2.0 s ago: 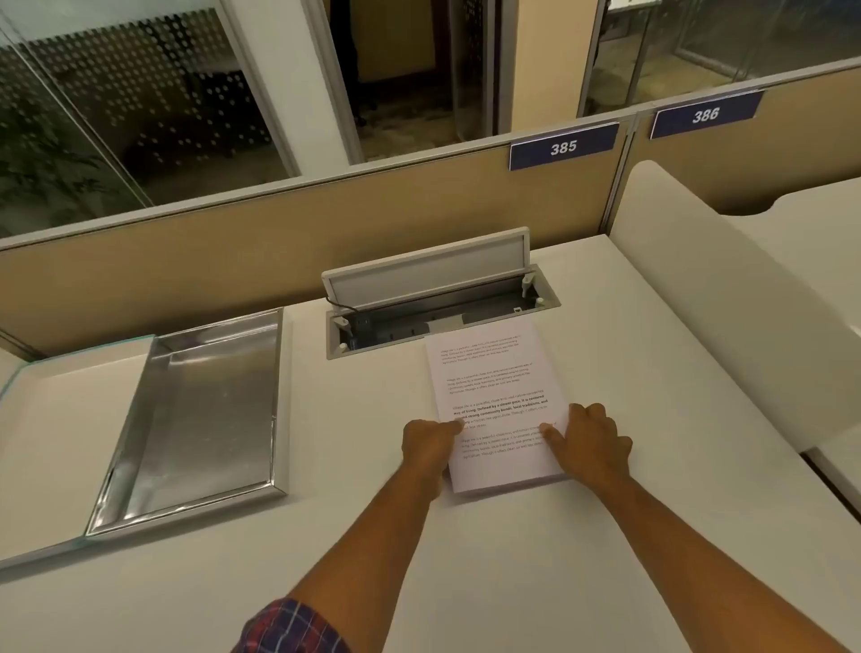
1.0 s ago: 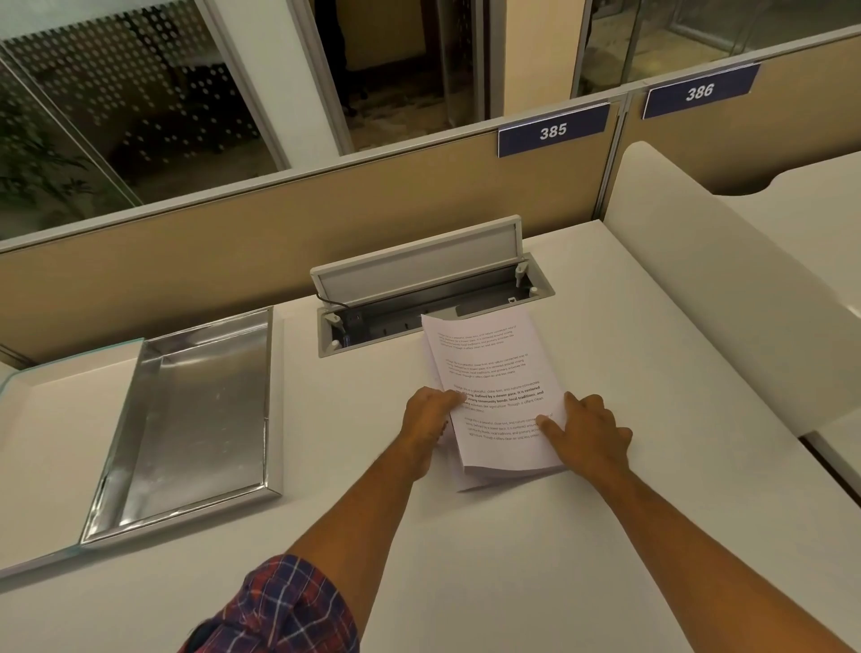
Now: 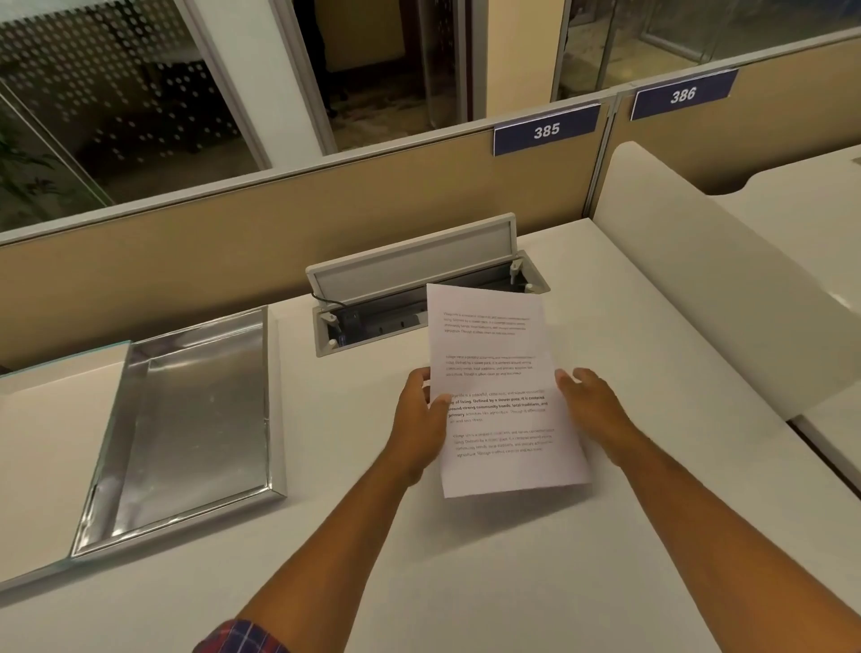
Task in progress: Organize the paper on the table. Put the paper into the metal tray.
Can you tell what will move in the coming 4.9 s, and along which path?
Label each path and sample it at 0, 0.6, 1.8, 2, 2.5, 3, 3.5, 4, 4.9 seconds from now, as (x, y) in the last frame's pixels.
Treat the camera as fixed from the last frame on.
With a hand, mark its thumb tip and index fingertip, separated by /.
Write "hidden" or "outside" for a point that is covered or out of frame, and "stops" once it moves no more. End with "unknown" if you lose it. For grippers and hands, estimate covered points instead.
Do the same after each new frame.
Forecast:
stack of printed paper: (503, 390) (353, 459) (229, 534) (228, 535) (219, 541) (250, 496) (283, 480) (173, 415) (179, 425)
left hand: (453, 386)/(441, 367) (285, 486)/(287, 459) (140, 524)/(123, 474) (140, 525)/(121, 476) (132, 523)/(109, 474) (190, 545)/(176, 513) (220, 564)/(215, 546) (103, 474)/(118, 459) (137, 467)/(138, 458)
right hand: (559, 371)/(566, 375) (428, 411)/(420, 400) (298, 485)/(339, 401) (299, 488)/(338, 401) (305, 469)/(311, 401) (332, 487)/(325, 445) (368, 510)/(358, 498) (249, 431)/(259, 428) (225, 432)/(248, 425)

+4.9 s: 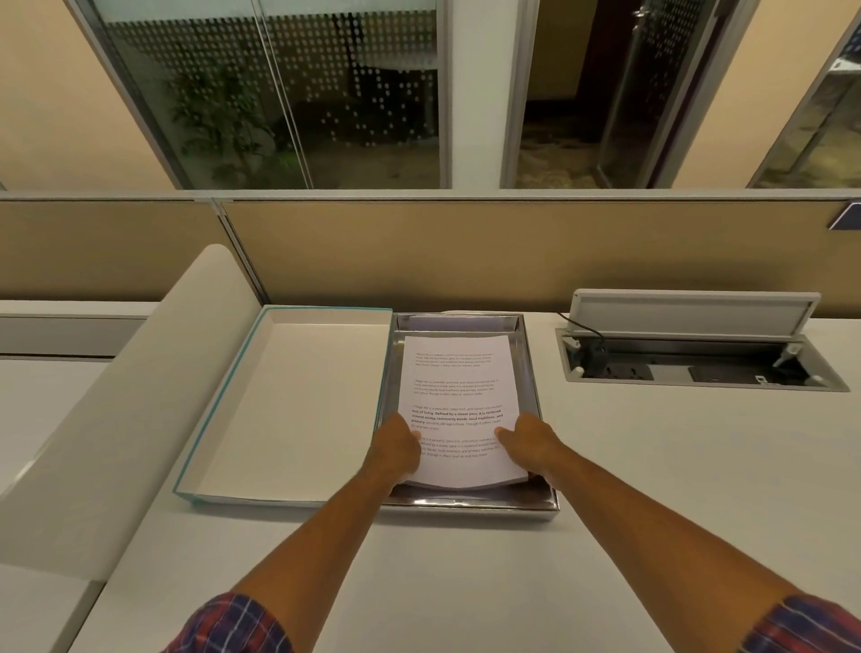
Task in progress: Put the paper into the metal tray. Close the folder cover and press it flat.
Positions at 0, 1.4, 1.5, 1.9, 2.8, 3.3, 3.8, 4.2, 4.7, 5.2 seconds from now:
teal and white folder cover: (296, 404) (289, 410) (286, 408) (299, 374) (458, 389) (466, 403) (463, 408) stops
left hand: (414, 435)/(406, 425) (294, 486)/(258, 493) (295, 482)/(249, 483) (331, 472)/(271, 445) (436, 507)/(447, 447) (377, 459)/(362, 467) (376, 478)/(371, 484) (394, 444)/(365, 435) (451, 354)/(422, 330) (454, 350)/(432, 326)
right hand: (498, 429)/(506, 428) (469, 530)/(485, 472) (469, 530)/(485, 472) (468, 532)/(483, 472) (551, 434)/(558, 432) (556, 471)/(553, 479) (555, 485)/(550, 490) (536, 471)/(558, 459) (473, 440)/(500, 395) (464, 438)/(492, 403)

